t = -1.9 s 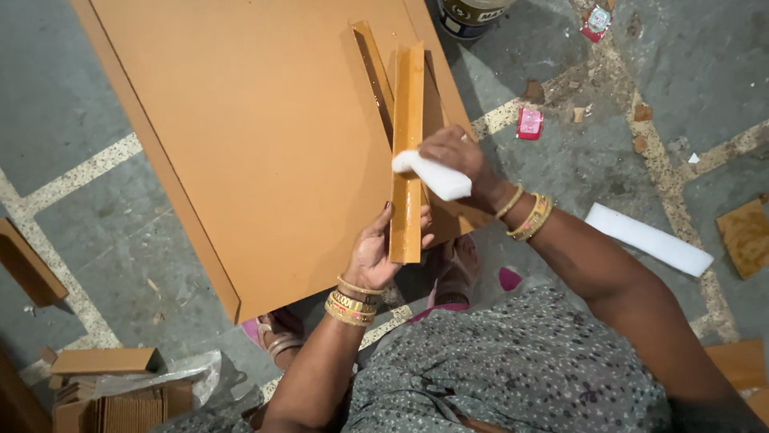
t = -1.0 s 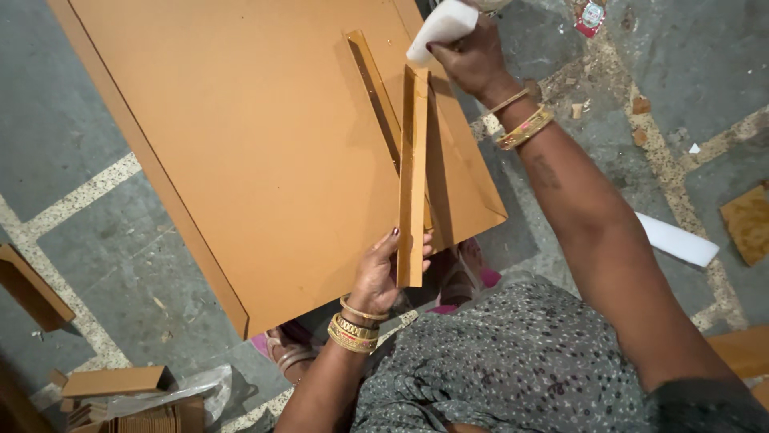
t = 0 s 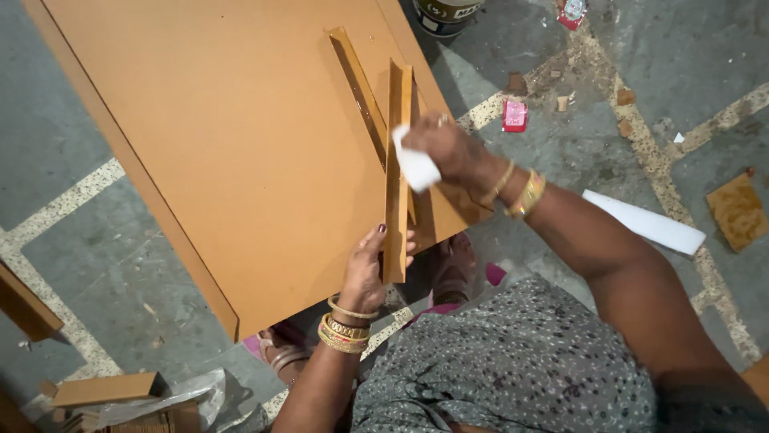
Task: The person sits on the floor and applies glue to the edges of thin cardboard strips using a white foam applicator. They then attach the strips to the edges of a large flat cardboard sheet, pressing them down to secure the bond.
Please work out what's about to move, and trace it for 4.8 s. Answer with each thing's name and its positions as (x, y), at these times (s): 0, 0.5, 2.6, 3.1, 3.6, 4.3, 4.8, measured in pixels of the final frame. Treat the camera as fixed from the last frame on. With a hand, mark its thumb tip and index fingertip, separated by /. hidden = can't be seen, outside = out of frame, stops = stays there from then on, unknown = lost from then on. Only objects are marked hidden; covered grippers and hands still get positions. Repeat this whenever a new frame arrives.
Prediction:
white foam applicator: (415, 160) (401, 67) outside outside outside (461, 8) (428, 187)
angled cardboard strip: (396, 172) (396, 175) (405, 168) (407, 155) (422, 126) (428, 115) (428, 114)
left hand: (383, 228)/(396, 220) (379, 223)/(396, 217) (389, 216)/(405, 211) (386, 213)/(405, 204) (399, 182)/(416, 175) (412, 170)/(424, 160) (404, 173)/(420, 168)
right hand: (412, 155)/(404, 146) (396, 94)/(394, 73) (483, 14)/(485, 8) unknown

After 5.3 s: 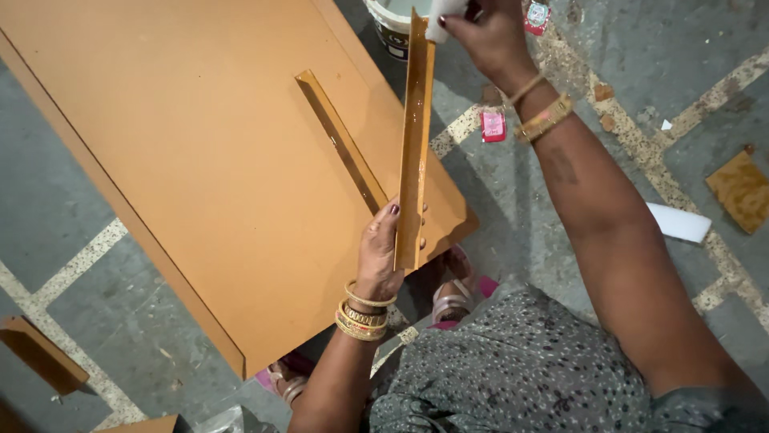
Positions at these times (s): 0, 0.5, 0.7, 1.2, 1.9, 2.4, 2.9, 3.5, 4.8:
white foam applicator: (443, 14) (424, 83) (404, 134) (389, 221) (421, 209) (427, 257) (436, 233) (442, 116) (417, 93)
angled cardboard strip: (415, 142) (406, 152) (400, 182) (399, 158) (399, 165) (401, 164) (408, 167) (414, 183) (410, 183)
left hand: (394, 207)/(411, 193) (390, 208)/(405, 194) (386, 207)/(401, 198) (379, 206)/(396, 202) (379, 206)/(397, 201) (383, 207)/(409, 203) (384, 214)/(408, 207) (391, 227)/(414, 218) (396, 230)/(410, 223)
right hand: (441, 23)/(450, 2) (417, 114)/(413, 94) (407, 162)/(404, 143) (398, 245)/(387, 215) (416, 233)/(405, 211) (421, 267)/(410, 259) (422, 235)/(416, 220) (427, 117)/(426, 104) (415, 115)/(416, 101)

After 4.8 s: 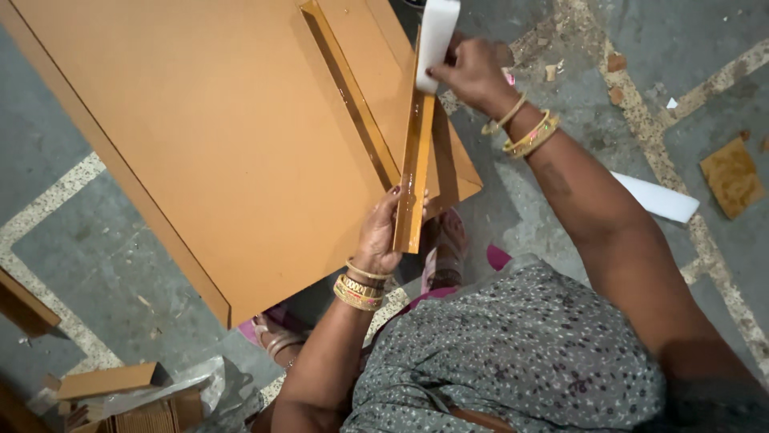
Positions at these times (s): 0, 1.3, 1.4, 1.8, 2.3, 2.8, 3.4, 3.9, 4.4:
white foam applicator: (436, 42) (439, 192) (430, 193) (515, 98) (568, 113) stops
angled cardboard strip: (418, 142) (400, 140) (403, 135) (388, 125) (380, 110) (352, 139) (260, 192) (109, 227) (134, 169)
left hand: (399, 189)/(414, 184) (386, 183)/(406, 176) (388, 183)/(407, 176) (380, 177)/(397, 167) (364, 164)/(392, 154) (339, 200)/(369, 177) (314, 257)/(323, 214) (295, 320)/(261, 268) (347, 294)/(327, 255)
right hand: (429, 69)/(432, 54) (431, 210)/(429, 194) (425, 208)/(422, 189) (501, 116)/(502, 116) (508, 171)/(508, 153) (524, 171)/(529, 151) (591, 172)/(611, 126) (357, 338)/(361, 286) (365, 313)/(360, 282)

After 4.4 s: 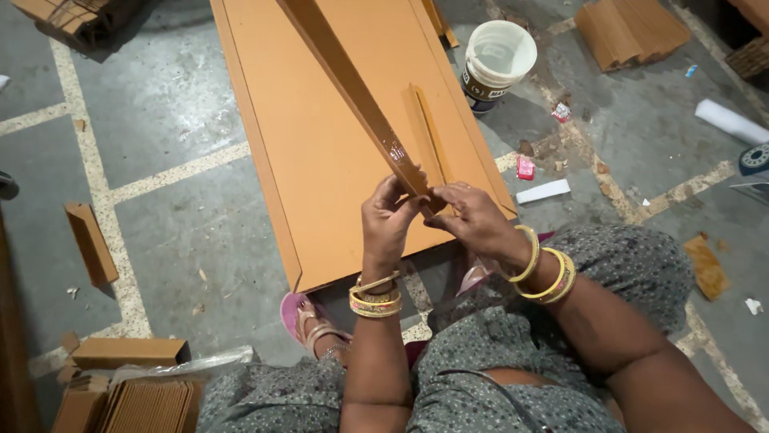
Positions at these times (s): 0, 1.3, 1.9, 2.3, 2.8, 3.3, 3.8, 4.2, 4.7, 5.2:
angled cardboard strip: (351, 84) (400, 95) (420, 121) (417, 140) (403, 157) (394, 165) (403, 176) (401, 177) (412, 193) (420, 193)
left hand: (423, 196)/(415, 170) (444, 199)/(440, 177) (447, 197)/(440, 170) (450, 198)/(449, 184) (448, 197)/(436, 169) (430, 190)/(425, 179) (432, 193)/(419, 175) (419, 185)/(403, 163) (422, 186)/(413, 178) (418, 187)/(404, 168)
right hand: (426, 223)/(427, 200) (437, 206)/(437, 190) (440, 209)/(433, 188) (443, 212)/(436, 188) (443, 210)/(436, 183) (431, 203)/(428, 194) (428, 199)/(424, 189) (420, 199)/(422, 191) (421, 199)/(419, 195) (423, 207)/(418, 181)

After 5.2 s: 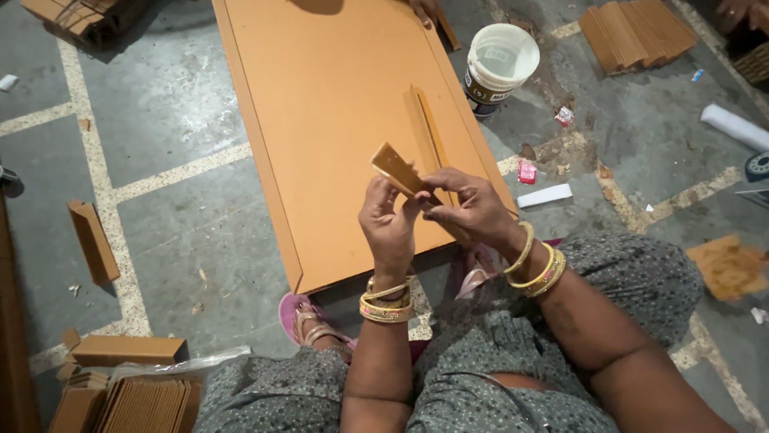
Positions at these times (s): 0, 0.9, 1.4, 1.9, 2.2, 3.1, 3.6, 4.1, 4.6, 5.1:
angled cardboard strip: (425, 198) (405, 201) (404, 189) (356, 167) (333, 170) (322, 183) stops
angled cardboard strip: (434, 142) (434, 142) (434, 142) (434, 142) (434, 142) (402, 132) (273, 102) (265, 157) (268, 148) (294, 159)
left hand: (424, 193)/(411, 174) (408, 192)/(393, 179) (410, 187)/(403, 174) (355, 188)/(337, 172) (340, 226)/(339, 203) (398, 188)/(394, 185) (392, 176)/(391, 159) (399, 184)/(394, 168) (391, 183)/(384, 164) (400, 184)/(392, 165)
right hand: (428, 213)/(424, 187) (416, 211)/(417, 203) (413, 197)/(418, 192) (381, 177)/(378, 145) (434, 174)/(449, 169) (422, 190)/(431, 200) (409, 199)/(405, 192) (408, 195)/(404, 188) (406, 209)/(404, 203) (408, 195)/(402, 183)

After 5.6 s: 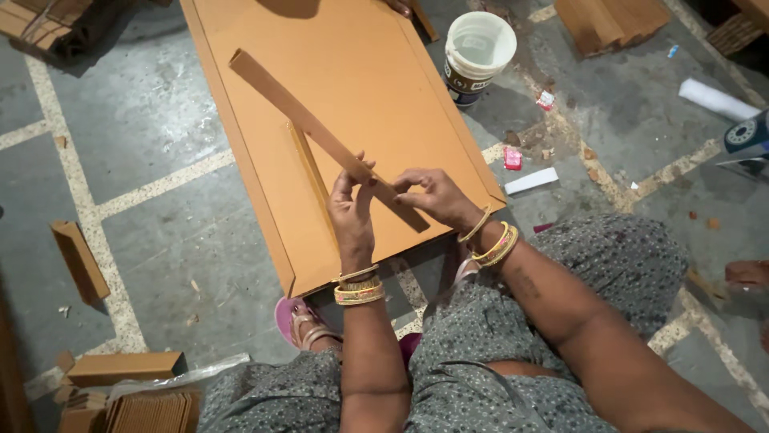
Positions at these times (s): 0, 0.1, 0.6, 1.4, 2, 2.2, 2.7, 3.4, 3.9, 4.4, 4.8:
angled cardboard strip: (329, 141) (343, 141) (359, 144) (360, 175) (365, 180) (364, 191) (369, 201) (362, 207) (358, 208) (358, 214) (398, 134)
left hand: (376, 179)/(365, 156) (378, 180)/(370, 159) (389, 183)/(384, 168) (384, 177)/(378, 165) (378, 180)/(370, 162) (372, 175)/(365, 162) (364, 176)/(353, 152) (351, 180)/(352, 167) (334, 174)/(332, 150) (342, 173)/(343, 160) (400, 182)/(389, 160)
right hand: (399, 201)/(393, 186) (396, 201)/(388, 182) (397, 192)/(401, 191) (387, 192)/(388, 187) (381, 190)/(379, 180) (377, 192)/(379, 188) (375, 196)/(363, 180) (365, 196)/(368, 195) (359, 202)/(350, 178) (360, 192)/(359, 189) (415, 122)/(417, 110)

